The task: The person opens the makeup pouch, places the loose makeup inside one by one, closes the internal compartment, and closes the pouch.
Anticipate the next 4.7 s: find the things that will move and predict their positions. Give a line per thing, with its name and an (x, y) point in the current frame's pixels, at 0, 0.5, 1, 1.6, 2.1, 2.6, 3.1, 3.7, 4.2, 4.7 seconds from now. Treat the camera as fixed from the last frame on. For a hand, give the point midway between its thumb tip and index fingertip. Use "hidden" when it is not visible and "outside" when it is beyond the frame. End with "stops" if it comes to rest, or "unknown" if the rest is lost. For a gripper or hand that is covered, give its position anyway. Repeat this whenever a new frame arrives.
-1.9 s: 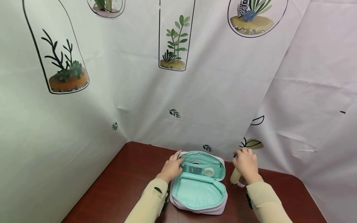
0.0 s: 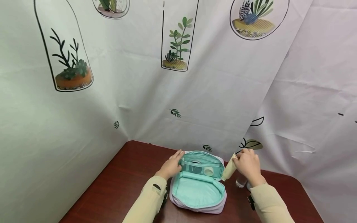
cream cosmetic tube: (229, 168) (205, 168) (193, 175) (193, 181) stops
clear bottle with white cap: (242, 180) (242, 180) (242, 180) (242, 180) (242, 180) (242, 180) (241, 177) (241, 177) (235, 173) (205, 182)
right hand: (234, 162) (213, 164) (203, 173) (206, 183) (206, 188) (229, 171) (242, 171) (241, 170) (233, 167) (212, 180)

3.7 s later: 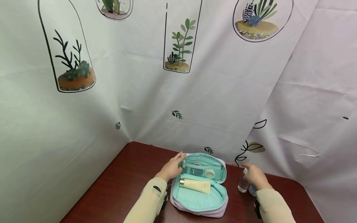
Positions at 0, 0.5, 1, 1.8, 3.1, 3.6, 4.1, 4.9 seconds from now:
clear bottle with white cap: (244, 181) (238, 177) (208, 186) (189, 189) stops
blue bottle with black cap: (253, 191) (253, 191) (253, 191) (253, 191) (253, 191) (254, 188) (251, 187) (194, 195)
right hand: (243, 173) (236, 170) (214, 183) (196, 189) (230, 179) (257, 184) (253, 186) (199, 194)

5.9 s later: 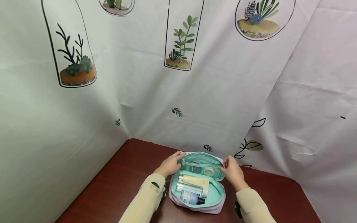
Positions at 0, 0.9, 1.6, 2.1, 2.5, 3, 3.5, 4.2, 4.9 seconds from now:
left hand: (180, 160) (218, 174) (218, 175) (212, 173) (206, 172) (195, 170) (186, 167) (177, 163) (175, 162)

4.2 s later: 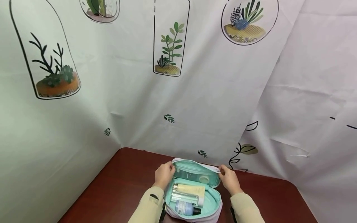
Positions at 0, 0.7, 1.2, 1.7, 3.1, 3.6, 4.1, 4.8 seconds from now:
left hand: (170, 171) (168, 170) (167, 173) (168, 165) (186, 188) stops
right hand: (218, 176) (217, 178) (217, 184) unknown

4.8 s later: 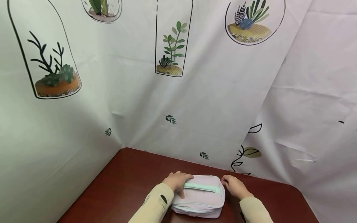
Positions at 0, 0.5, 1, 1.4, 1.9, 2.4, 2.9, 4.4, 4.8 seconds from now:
right hand: (222, 186) (226, 191) (228, 196) (226, 197) (221, 198) (216, 200) (210, 204) (213, 199) (214, 201)

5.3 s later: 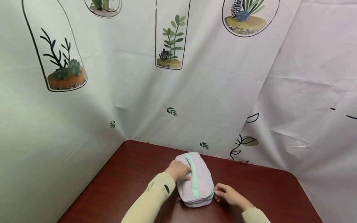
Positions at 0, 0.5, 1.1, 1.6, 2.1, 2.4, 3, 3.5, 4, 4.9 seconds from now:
lilac makeup pouch with mint lining: (195, 180) (193, 179) (193, 180) (193, 180) (193, 178) (192, 177) (193, 177) (193, 178) (196, 182) (202, 181)
left hand: (188, 178) (188, 180) (194, 184) (197, 179) (198, 175) (199, 174) (199, 175) (174, 164) (176, 189) (179, 170)
right hand: (214, 196) (217, 184) (219, 186) (221, 187) (221, 187) (219, 191) (214, 196) (217, 192) (213, 176) (221, 192)

